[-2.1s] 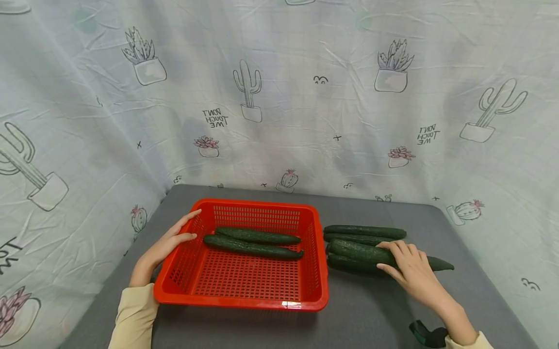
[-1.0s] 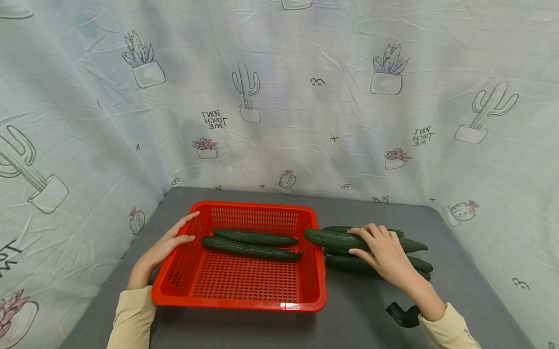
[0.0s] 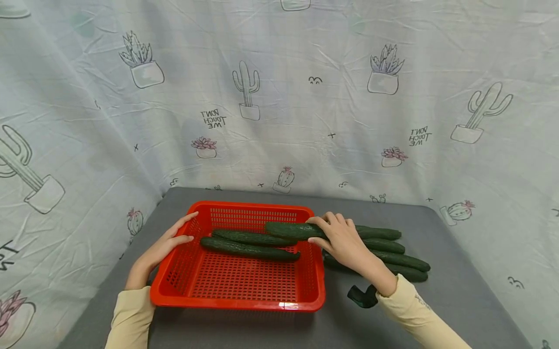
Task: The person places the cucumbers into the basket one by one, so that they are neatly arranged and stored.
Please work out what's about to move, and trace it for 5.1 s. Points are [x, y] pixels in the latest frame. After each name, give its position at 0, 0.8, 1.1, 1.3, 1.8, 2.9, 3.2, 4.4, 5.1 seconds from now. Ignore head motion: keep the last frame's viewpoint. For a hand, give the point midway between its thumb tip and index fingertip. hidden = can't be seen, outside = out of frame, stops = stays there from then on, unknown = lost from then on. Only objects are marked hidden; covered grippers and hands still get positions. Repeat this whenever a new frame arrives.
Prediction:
dark green cucumber: [324, 232] [294, 225] [284, 224] [276, 225] [264, 226] [253, 245] [252, 246] [251, 260] [249, 265]
right hand: [306, 234] [275, 227] [265, 225] [259, 226] [247, 227] [236, 248] [238, 251] [241, 259] [239, 244]

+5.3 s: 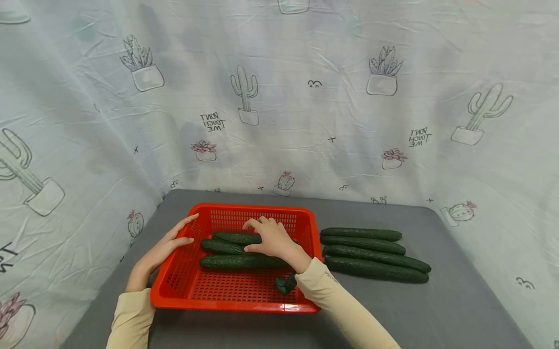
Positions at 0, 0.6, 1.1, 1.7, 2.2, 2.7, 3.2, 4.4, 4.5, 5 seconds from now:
right hand: [240, 241] [251, 232] [269, 232] [300, 231] [322, 238] [341, 252] [356, 264] [371, 271] stops

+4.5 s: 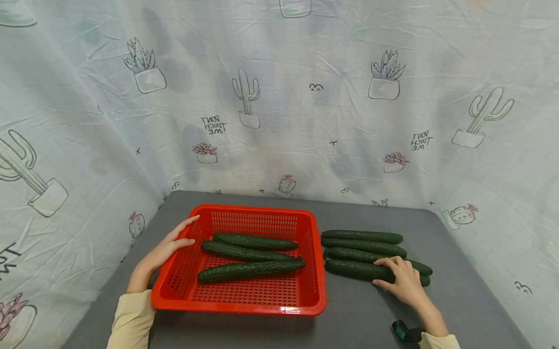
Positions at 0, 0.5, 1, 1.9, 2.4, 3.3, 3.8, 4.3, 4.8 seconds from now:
dark green cucumber: [377, 272] [377, 273] [378, 274] [382, 263] [381, 255] [348, 242] [327, 237] [302, 236] [279, 237]
right hand: [373, 275] [373, 276] [372, 277] [377, 266] [374, 257] [344, 246] [322, 241] [296, 240] [273, 241]

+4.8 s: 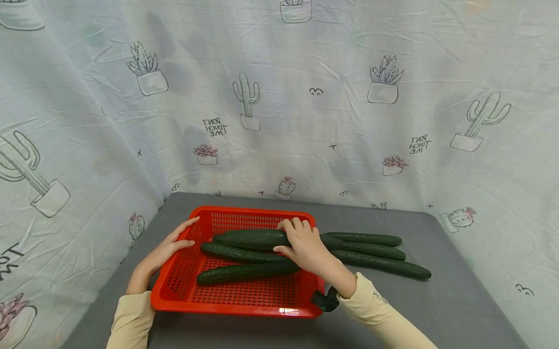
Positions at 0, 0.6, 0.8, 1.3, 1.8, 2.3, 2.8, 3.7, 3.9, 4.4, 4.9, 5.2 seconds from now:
dark green cucumber: [278, 238] [261, 246] [258, 247] [253, 255] [251, 264] [247, 276] [244, 290] stops
right hand: [273, 242] [253, 247] [249, 249] [243, 258] [242, 268] [242, 279] [245, 275] [253, 261] [256, 261] [269, 260] [287, 258] [297, 256]

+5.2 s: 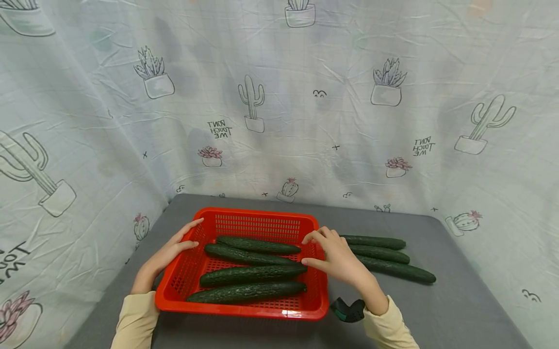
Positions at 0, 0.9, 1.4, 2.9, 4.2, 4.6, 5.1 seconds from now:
dark green cucumber: [382, 266] [382, 266] [382, 266] [380, 265] [380, 260] [382, 256] [388, 251]
right hand: [300, 257] [339, 258] [355, 255] [367, 267] [364, 260] [366, 254] [368, 251]

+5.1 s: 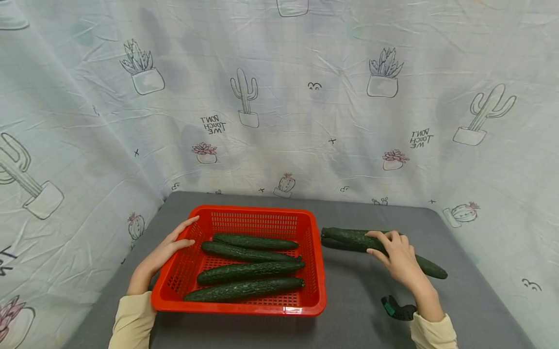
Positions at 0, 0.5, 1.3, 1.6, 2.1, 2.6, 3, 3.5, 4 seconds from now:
dark green cucumber: [386, 246] [383, 247] [356, 245] [343, 240] [320, 227] [293, 226] [279, 227] [269, 228] [261, 231]
right hand: [366, 245] [360, 247] [332, 246] [320, 240] [298, 228] [272, 227] [259, 228] [250, 228] [242, 232]

